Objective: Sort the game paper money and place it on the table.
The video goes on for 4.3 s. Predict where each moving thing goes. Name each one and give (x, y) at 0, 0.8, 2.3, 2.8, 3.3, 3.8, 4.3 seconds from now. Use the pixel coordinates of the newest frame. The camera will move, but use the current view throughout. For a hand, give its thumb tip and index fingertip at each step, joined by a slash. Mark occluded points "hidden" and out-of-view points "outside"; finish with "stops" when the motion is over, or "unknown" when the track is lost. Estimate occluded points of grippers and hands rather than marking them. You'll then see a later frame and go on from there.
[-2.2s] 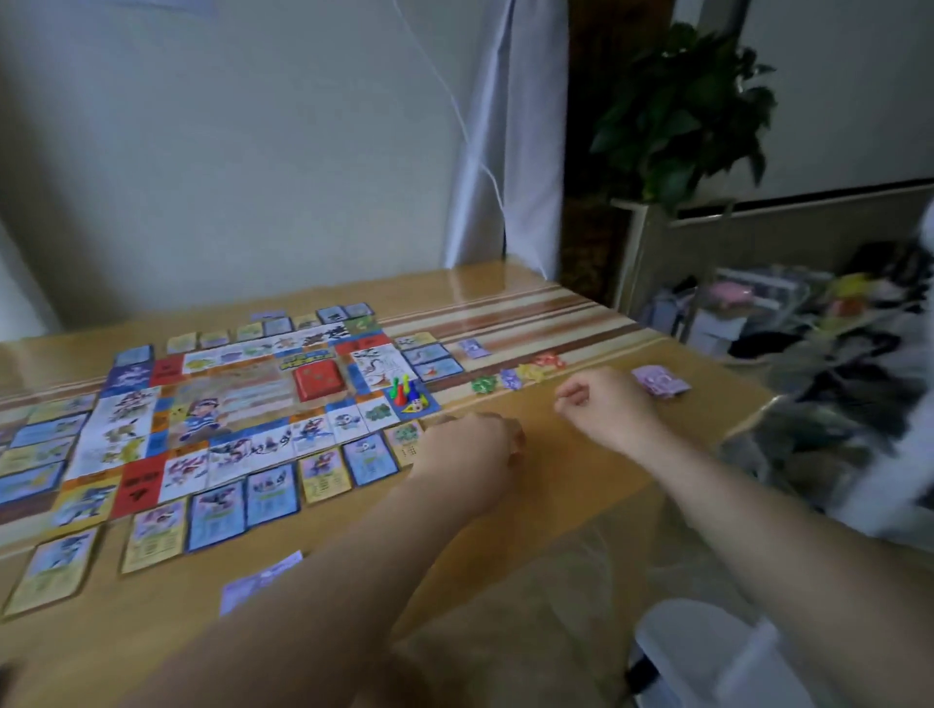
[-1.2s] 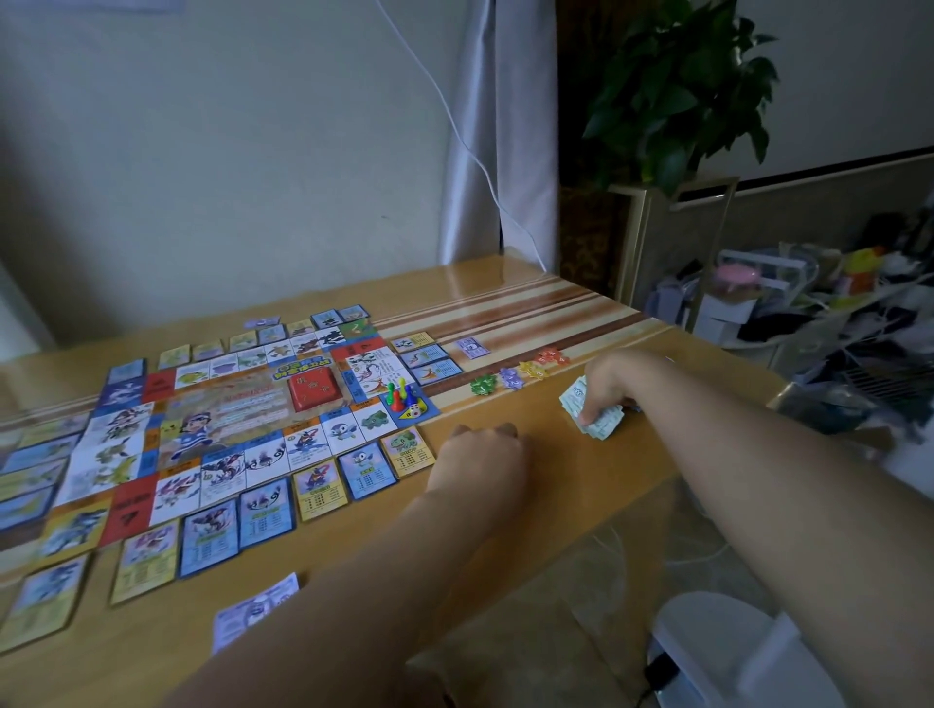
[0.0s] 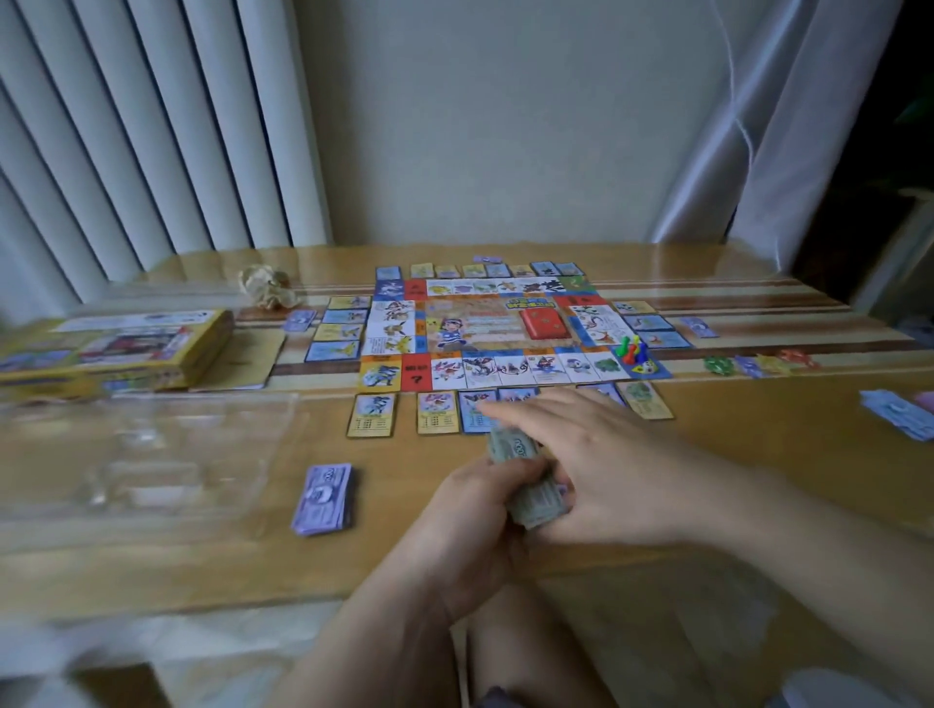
stack of green play money: (525, 476) (500, 470) (555, 292) (563, 266) (550, 252) (429, 224) (381, 231)
green play banknote: hidden hidden (593, 284) (693, 315) (694, 325) stops
green play banknote: hidden hidden hidden hidden hidden (479, 210) (476, 251)
left hand: (550, 461)/(570, 452) (545, 475)/(553, 464) (574, 289)/(586, 293) (572, 265)/(588, 263) (566, 254)/(573, 251) (452, 229)/(458, 228) (402, 235)/(404, 233)
right hand: (510, 527)/(465, 392) (506, 454)/(524, 428) (584, 280)/(587, 275) (687, 316)/(689, 306) (581, 229)/(585, 232) (492, 210)/(486, 204) (496, 249)/(495, 262)

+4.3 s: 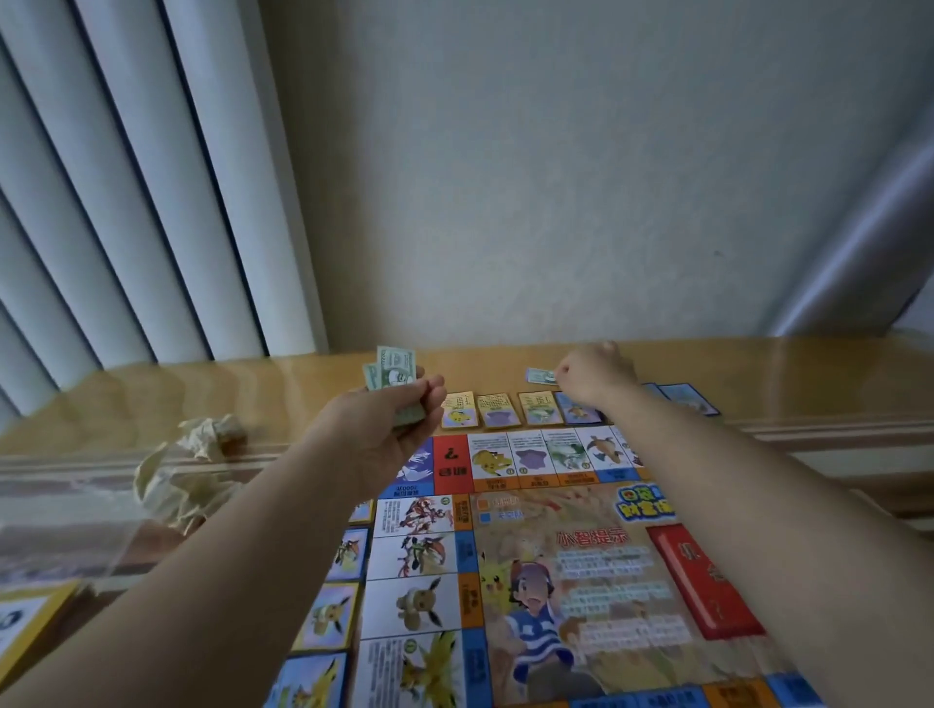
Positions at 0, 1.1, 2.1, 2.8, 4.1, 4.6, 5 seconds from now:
stack of green play money: (394, 381) outside hidden hidden hidden hidden hidden
green play banknote: hidden (188, 531) hidden (221, 601) stops
left hand: (430, 388)/(433, 379) outside unknown
right hand: (571, 368)/(571, 390) (200, 499)/(214, 496) unknown

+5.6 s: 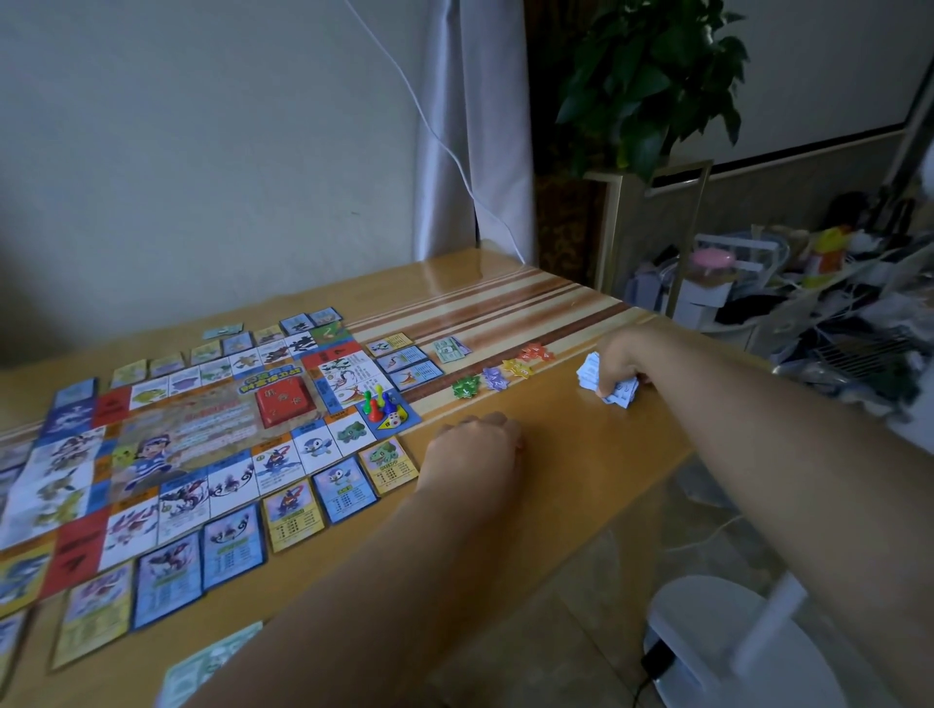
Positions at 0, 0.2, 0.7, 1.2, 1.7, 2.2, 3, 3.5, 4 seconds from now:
stack of blue play money: (606, 380) (585, 370) (354, 453) (127, 682) (113, 698) outside outside outside (172, 493)
blue play banknote: hidden hidden hidden hidden hidden outside (175, 667) (176, 707) (185, 686)
left hand: (522, 434)/(526, 421) (517, 443)/(526, 427) (344, 460)/(360, 455) (158, 641)/(192, 600) (153, 685)/(212, 615) outside/(178, 634) outside (4, 647)/(28, 621) (201, 469)/(212, 466)
right hand: (600, 391)/(611, 370) (582, 380)/(585, 376) (298, 480)/(307, 431) outside/(103, 637) outside/(1, 634) (45, 707)/(110, 624) (197, 596)/(151, 597) (196, 660)/(200, 652) (170, 469)/(197, 465)

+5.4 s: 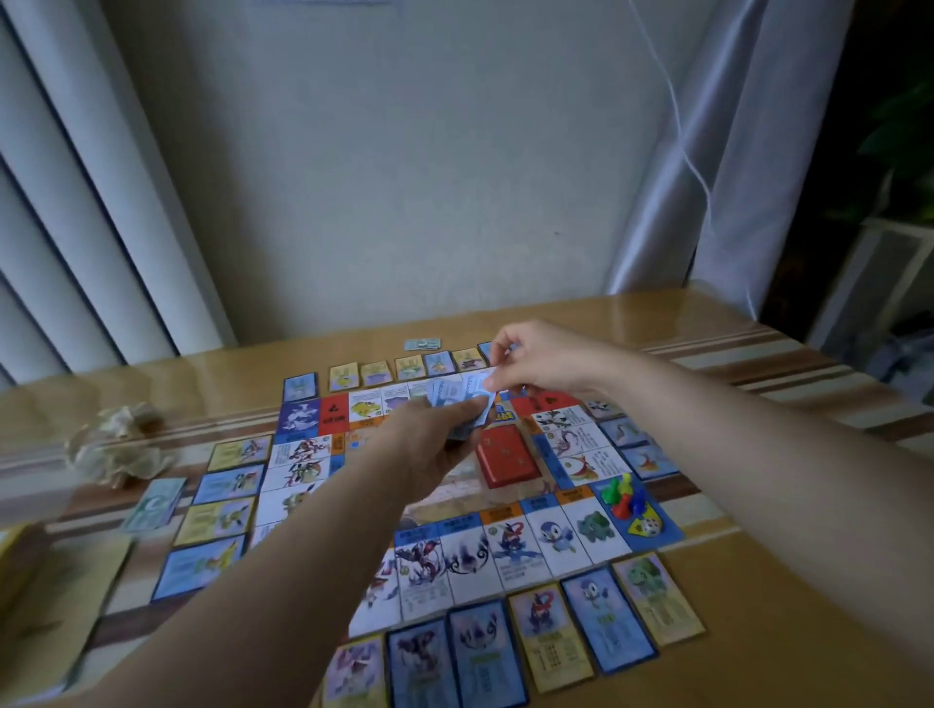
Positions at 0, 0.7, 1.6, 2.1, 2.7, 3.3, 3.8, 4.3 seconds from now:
stack of blue play money: (454, 400) (292, 354) (75, 444) outside outside outside outside outside
blue play banknote: (479, 388) (419, 341) (426, 346) stops
blue play banknote: hidden hidden (133, 426) (152, 493) (150, 505) (148, 519) stops
left hand: (487, 402)/(479, 403) (304, 348)/(328, 347) (146, 429)/(151, 422) outside outside/(25, 550) outside outside outside
right hand: (482, 387)/(489, 372) (434, 329)/(428, 332) (119, 423)/(141, 423) (151, 474)/(161, 459) outside outside outside (503, 689)/(498, 704)

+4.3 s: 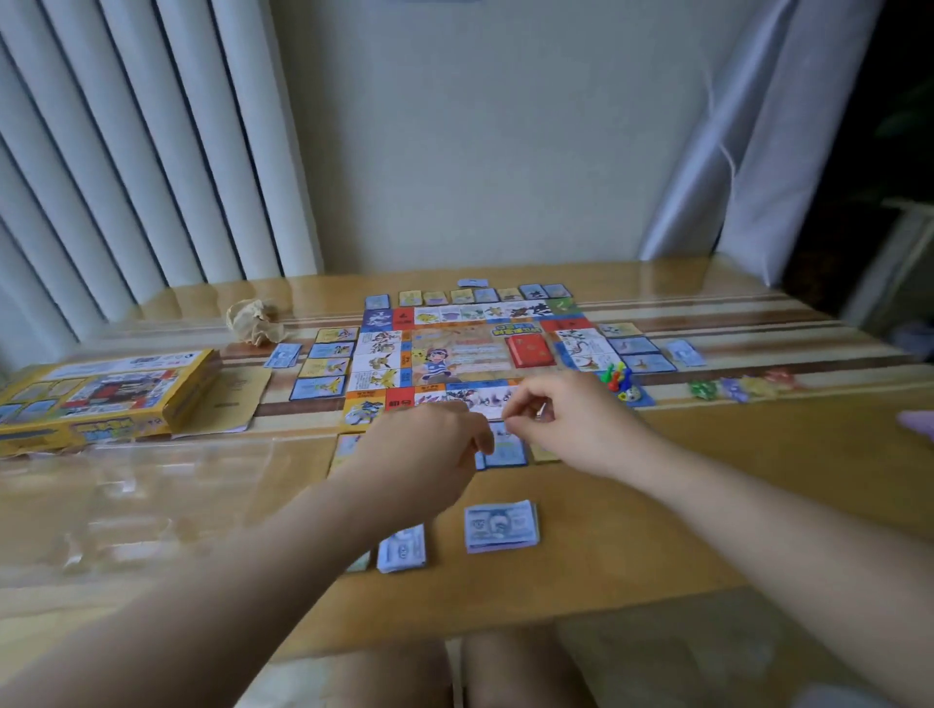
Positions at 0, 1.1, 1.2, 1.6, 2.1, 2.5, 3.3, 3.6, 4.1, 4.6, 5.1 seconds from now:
stack of pink play money: (918, 423) outside outside outside (848, 366) (654, 383) (463, 483) (444, 488) (370, 485) (393, 494) (453, 436)
pink play banknote: hidden hidden hidden hidden hidden hidden hidden (471, 462) (494, 460) (492, 537) (495, 532)
left hand: (475, 432)/(499, 437) (758, 418)/(744, 421) (757, 418)/(744, 421) (755, 418)/(744, 417) (746, 399)/(732, 365) (610, 373)/(637, 368) (486, 426)/(516, 430) (482, 450)/(505, 444) (402, 423)/(423, 419) (432, 452)/(447, 436) (496, 428)/(501, 422)
right hand: (503, 420)/(500, 424) (933, 422)/outside (923, 436)/outside outside (817, 373)/(794, 366) (599, 393)/(590, 354) (442, 505)/(428, 375) (456, 442)/(481, 422) (513, 446)/(499, 422) (486, 517)/(498, 500) (465, 419)/(483, 423)

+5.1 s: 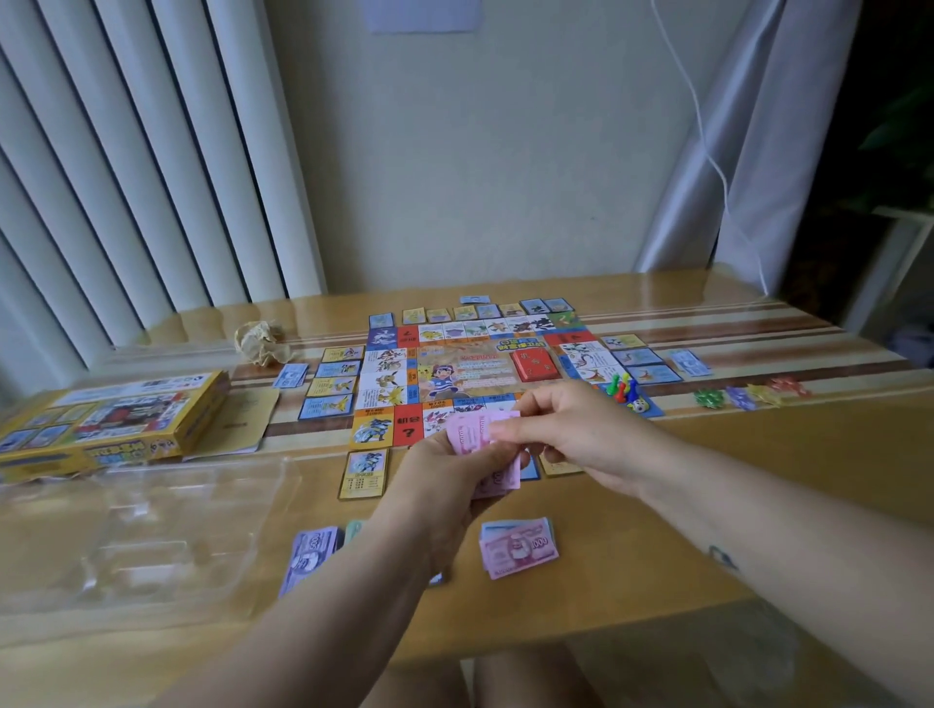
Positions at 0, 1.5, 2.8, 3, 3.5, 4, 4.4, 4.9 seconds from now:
stack of pink play money: (482, 450) (526, 311) (364, 294) (324, 297) (184, 344) (181, 350) (262, 362) (400, 443)
pink play banknote: (501, 442) hidden hidden hidden hidden hidden hidden (658, 380)
pink play banknote: hidden (535, 317) (481, 301) stops
pink play banknote: hidden hidden hidden (331, 288) (272, 329) (288, 376) (278, 380) (254, 391)
left hand: (515, 442)/(520, 436) (546, 308)/(547, 307) (374, 290)/(380, 288) (339, 295)/(343, 290) (215, 333)/(210, 332) (193, 347)/(204, 335) (266, 361)/(283, 342) (415, 451)/(421, 397)
right hand: (484, 433)/(502, 438) (528, 285)/(536, 288) (398, 256)/(399, 274) (319, 283)/(337, 290) (272, 321)/(281, 327) (288, 363)/(292, 347) (280, 328)/(267, 326) (394, 421)/(382, 414)

